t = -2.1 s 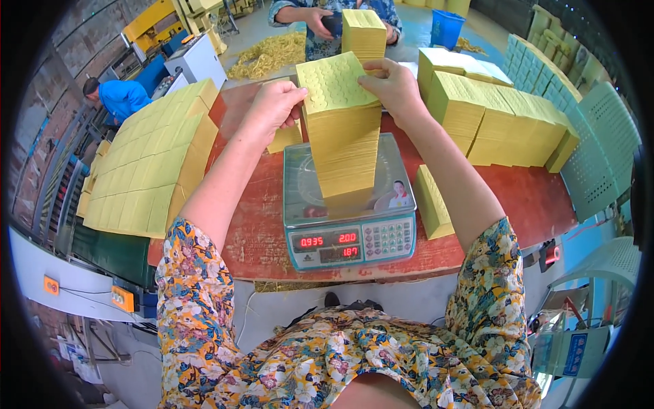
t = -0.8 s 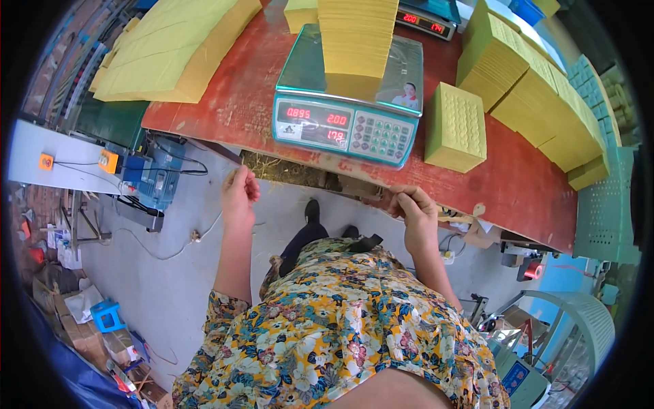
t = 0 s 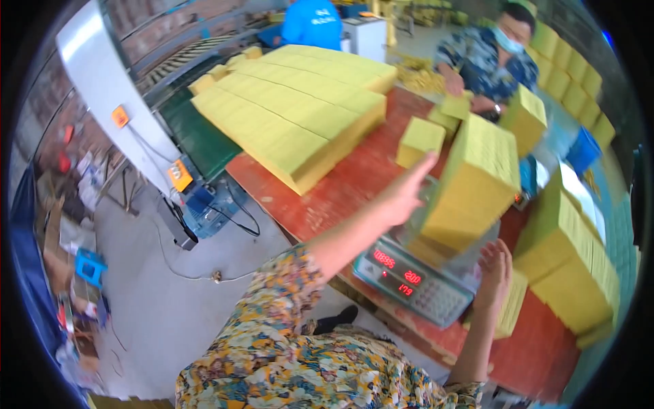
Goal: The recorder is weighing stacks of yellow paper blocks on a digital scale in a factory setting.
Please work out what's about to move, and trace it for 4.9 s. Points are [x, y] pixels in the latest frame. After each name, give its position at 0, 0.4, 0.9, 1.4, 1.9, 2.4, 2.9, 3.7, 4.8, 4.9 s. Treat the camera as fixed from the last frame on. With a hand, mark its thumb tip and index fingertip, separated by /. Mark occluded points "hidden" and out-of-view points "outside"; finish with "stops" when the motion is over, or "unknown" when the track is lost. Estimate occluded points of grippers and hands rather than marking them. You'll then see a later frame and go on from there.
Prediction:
tall yellow paper stack: [470, 184] [467, 183] [454, 205] [513, 268] [565, 345] [590, 356] stops
yellow paper block: hidden hidden hidden hidden hidden hidden hidden [319, 168] [299, 223] [303, 225]
left hand: [428, 155]/[433, 164] [480, 144]/[479, 148] [442, 160]/[445, 175] [504, 222]/[501, 217] [578, 339]/[566, 343] unknown
right hand: [502, 253]/[498, 241] [479, 202]/[473, 191] [443, 284]/[443, 277] [499, 324]/[488, 312] [542, 375]/[538, 372] [566, 372]/[568, 381] [560, 375]/[564, 374] [420, 292]/[420, 264] [304, 260]/[300, 243] [302, 264]/[300, 246]

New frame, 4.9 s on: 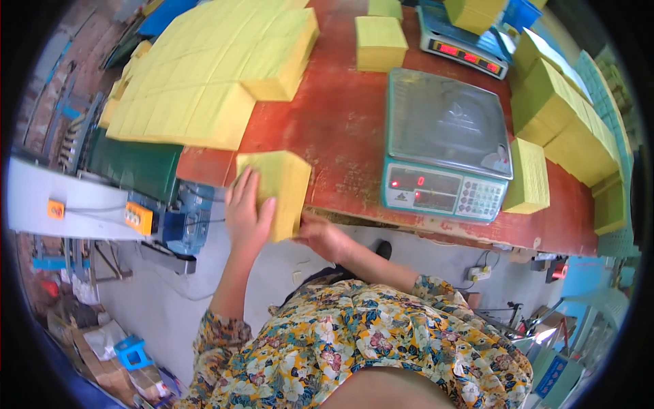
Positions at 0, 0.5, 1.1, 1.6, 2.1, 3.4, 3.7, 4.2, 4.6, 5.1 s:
yellow paper block: [276, 192] [452, 98] [450, 113] [450, 113] [450, 113] [450, 113] [450, 113] [455, 109] stops
yellow paper block: [274, 72] [274, 72] [274, 61] [287, 120] [275, 189] [481, 62] [481, 66] [473, 48] stops
left hand: [273, 204]/[256, 174] [407, 109]/[427, 104] [285, 69]/[253, 54] [266, 145]/[279, 107] [252, 205]/[274, 200] [471, 24]/[461, 38] [457, 17]/[454, 38] [428, 52]/[446, 63] [403, 70]/[412, 69] [365, 187]/[381, 163]
right hand: [300, 233]/[285, 214] [457, 132]/[471, 89] [268, 71]/[262, 45] [293, 109]/[295, 97] [293, 195]/[304, 157] [511, 86]/[495, 81] [517, 98]/[501, 91] [498, 81]/[480, 75] [502, 106]/[485, 91] [521, 191]/[506, 174]

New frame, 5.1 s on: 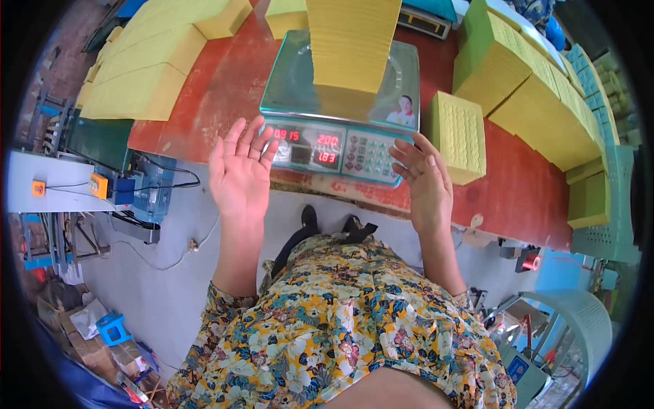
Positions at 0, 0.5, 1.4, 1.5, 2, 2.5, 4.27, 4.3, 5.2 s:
thin bunch of yellow paper sheets: hidden hidden hidden hidden [464, 135] [458, 166] outside stops
left hand: [217, 142]/[245, 121] [251, 123]/[274, 114] [445, 168]/[454, 154] [443, 165]/[451, 153] [444, 163]/[449, 158] [442, 209]/[445, 201] outside outside outside/[259, 24]
right hand: [431, 155]/[416, 136] [415, 172]/[400, 155] [474, 214]/[471, 203] [474, 214]/[471, 203] [473, 211]/[471, 200] [462, 199]/[458, 185] outside outside outside

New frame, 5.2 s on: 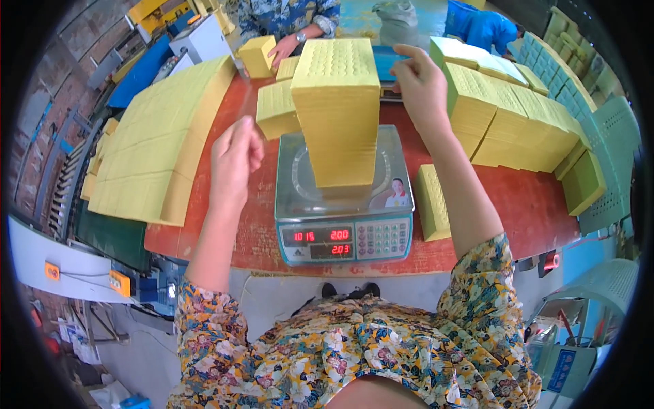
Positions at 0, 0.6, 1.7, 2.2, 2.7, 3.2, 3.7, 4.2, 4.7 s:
yellow paper block: [341, 161] [341, 161] [341, 161] [341, 161] [341, 161] [341, 161] [341, 161] [349, 161] [335, 219]
yellow paper block: [336, 102] [336, 102] [336, 102] [336, 102] [336, 102] [336, 102] [336, 102] [351, 94] [336, 139]
few embossed yellow paper sheets: hidden hidden [350, 59] [428, 179] [473, 198] [458, 193] [451, 191] hidden hidden
left hand: [249, 119]/[255, 146] [233, 229]/[244, 248] [342, 84]/[345, 74] [406, 206]/[410, 201] [411, 232]/[422, 209] [299, 230]/[298, 211] [258, 201]/[253, 181] [327, 65]/[337, 81] [307, 136]/[329, 131]
right hand: [397, 68]/[396, 54] [424, 158]/[416, 141] [415, 176]/[410, 163] [471, 168]/[431, 151] [486, 215]/[483, 205] [469, 210]/[467, 199] [470, 230]/[476, 214] [378, 104]/[365, 101] [384, 221]/[381, 212]

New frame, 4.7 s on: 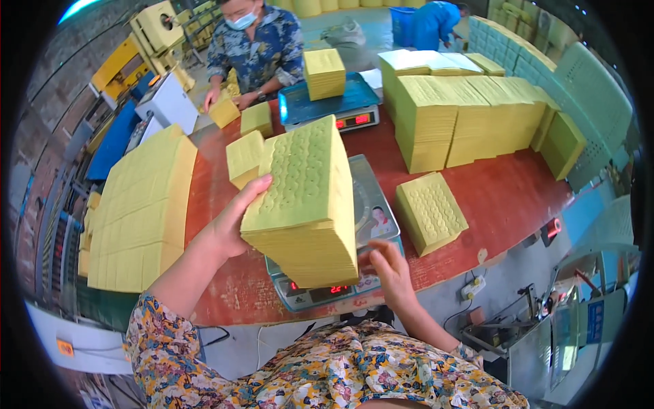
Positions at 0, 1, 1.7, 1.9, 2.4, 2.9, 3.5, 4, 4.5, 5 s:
yellow paper block: [322, 266] [521, 207] [548, 171] [549, 163] stops
yellow paper block: [301, 194] [531, 159] [565, 141] stops
short yellow paper stack: [430, 213] [430, 213] [430, 213] [430, 213] [430, 213] [453, 233] [457, 232] [458, 254] [462, 268] [463, 227]
left hand: [273, 197]/[295, 183] [535, 153]/[529, 161] [563, 136]/[550, 139] [547, 191]/[542, 164] [419, 230]/[386, 220] [451, 253]/[430, 235] [451, 236]/[431, 220] [445, 256]/[432, 237] [446, 261]/[445, 253] [435, 230]/[417, 207]
right hand: [372, 254]/[368, 245] [533, 202]/[523, 200] [557, 186]/[562, 184] [555, 196]/[560, 190] [465, 197]/[458, 177] [462, 217]/[461, 195] [469, 226]/[469, 218] [486, 253]/[478, 243] [487, 271]/[472, 265] [478, 223]/[474, 208]

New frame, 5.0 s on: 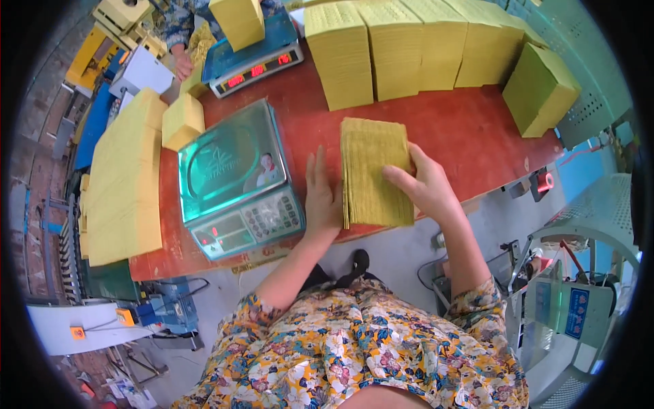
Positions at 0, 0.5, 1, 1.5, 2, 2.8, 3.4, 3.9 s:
short yellow paper stack: [376, 172] [370, 170] [211, 177] [165, 227] [170, 213] [150, 195] [231, 162] [330, 158]
left hand: [339, 176]/[320, 149] [349, 187]/[348, 169] [190, 221]/[160, 189] [166, 241]/[155, 231] [157, 228]/[148, 216] [130, 208]/[146, 201] [196, 194]/[220, 181] [296, 176]/[310, 161]
right hand: [386, 168]/[396, 149] [383, 174]/[381, 162] [229, 224]/[236, 168] [179, 256]/[173, 218] [174, 239]/[181, 216] [157, 193]/[160, 197] [275, 157]/[270, 142] [386, 150]/[363, 146]

